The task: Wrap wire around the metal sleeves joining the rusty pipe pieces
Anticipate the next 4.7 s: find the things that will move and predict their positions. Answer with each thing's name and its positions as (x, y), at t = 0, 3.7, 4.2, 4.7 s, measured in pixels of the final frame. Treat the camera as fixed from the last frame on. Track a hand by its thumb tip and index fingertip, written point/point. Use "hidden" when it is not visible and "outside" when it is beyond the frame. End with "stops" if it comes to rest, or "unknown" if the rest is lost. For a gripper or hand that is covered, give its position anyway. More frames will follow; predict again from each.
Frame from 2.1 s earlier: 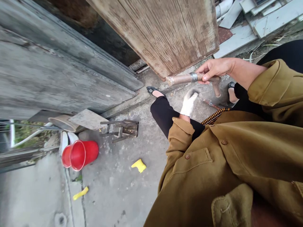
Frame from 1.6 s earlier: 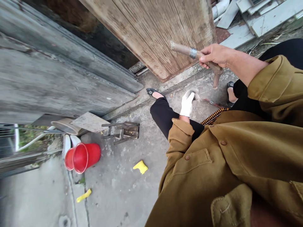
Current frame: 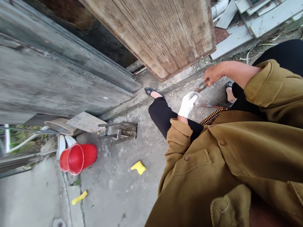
rusty bent pipe with metal sleeve: (205, 85) (211, 100) (206, 95) (201, 90)
coil of thin wire: (196, 96) (192, 96) (198, 99) (184, 96)
left hand: (199, 95)/(200, 97) (195, 95)/(196, 98) (199, 100)/(202, 102) (186, 94)/(188, 96)
right hand: (209, 86)/(208, 85) (216, 100)/(213, 100) unknown

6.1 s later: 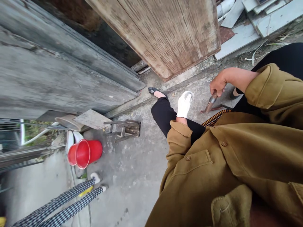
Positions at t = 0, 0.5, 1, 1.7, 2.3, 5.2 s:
rusty bent pipe with metal sleeve: (214, 96) (210, 73) (201, 66) (210, 96) (212, 83) (201, 82)
coil of thin wire: hidden (201, 98) (198, 98) (190, 95) (194, 96) (195, 98)
right hand: (220, 96)/(219, 97) (211, 77)/(212, 75) (204, 73)/(203, 75) (217, 99)/(213, 99) (216, 86)/(216, 84) (204, 88)/(205, 87)

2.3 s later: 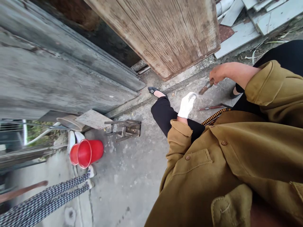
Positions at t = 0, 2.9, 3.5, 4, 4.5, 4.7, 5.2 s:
rusty bent pipe with metal sleeve: (212, 83) (201, 82) (212, 99) (208, 67) (204, 90) (205, 69) (203, 91)
coil of thin wire: (194, 96) (195, 97) (195, 96) (201, 98) (189, 95) (200, 98) (198, 97)
left hand: (196, 96)/(197, 98) (198, 94)/(199, 98) (197, 96)/(199, 98) (203, 96)/(203, 101) (193, 92)/(193, 97) (203, 97)/(204, 102) (195, 95)/(196, 98)
right hand: (215, 85)/(215, 84) (203, 88)/(205, 86) (217, 98)/(218, 100) (208, 73)/(210, 68) (208, 95)/(208, 94) (206, 74)/(209, 73) (206, 95)/(206, 94)

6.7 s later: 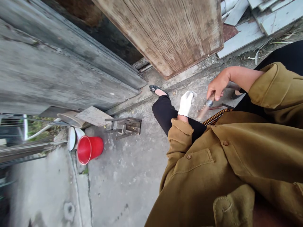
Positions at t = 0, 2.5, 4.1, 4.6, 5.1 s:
rusty bent pipe with metal sleeve: (212, 100) (202, 72) (206, 77) (207, 92) (214, 90)
coil of thin wire: (192, 95) (200, 104) (206, 105) (202, 101) (198, 98)
left hand: (193, 91)/(195, 97) (203, 101)/(204, 105) (211, 103)/(211, 106) (199, 97)/(200, 102) (200, 99)/(202, 101)
right hand: (197, 83)/(199, 86) (203, 78)/(202, 79) (207, 83)/(208, 81) (212, 97)/(213, 95) (220, 93)/(220, 93)

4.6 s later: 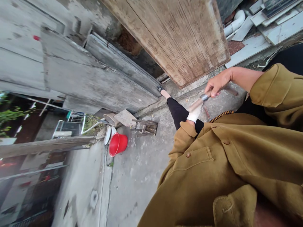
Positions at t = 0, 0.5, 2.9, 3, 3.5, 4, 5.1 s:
rusty bent pipe with metal sleeve: (207, 95) (216, 94) (210, 87) (208, 81) (211, 85) (222, 99) (207, 81)
coil of thin wire: (205, 104) (202, 101) (207, 97) (211, 97) (208, 100) (206, 98) (207, 91)
left hand: (203, 101)/(205, 105) (204, 102)/(206, 104) (209, 94)/(212, 99) (214, 96)/(216, 100) (210, 96)/(212, 100) (211, 100)/(208, 102) (210, 90)/(212, 91)
right hand: (212, 99)/(214, 98) (222, 97)/(222, 97) (211, 91)/(214, 91) (208, 87)/(211, 86) (209, 92)/(214, 90) (225, 103)/(228, 97) (207, 88)/(206, 85)

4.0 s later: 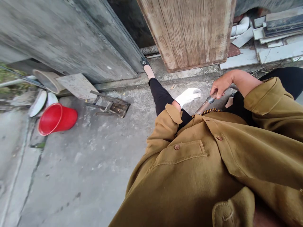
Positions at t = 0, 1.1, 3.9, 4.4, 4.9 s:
rusty bent pipe with metal sleeve: (213, 98) (204, 75) (194, 81) (198, 79) (206, 76)
coil of thin wire: (197, 93) (200, 86) hidden hidden hidden
left hand: (201, 96)/(199, 97) (204, 86)/(205, 87) (184, 72)/(189, 81) (193, 68)/(193, 80) unknown
right hand: (216, 102)/(218, 97) (203, 81)/(202, 78) unknown

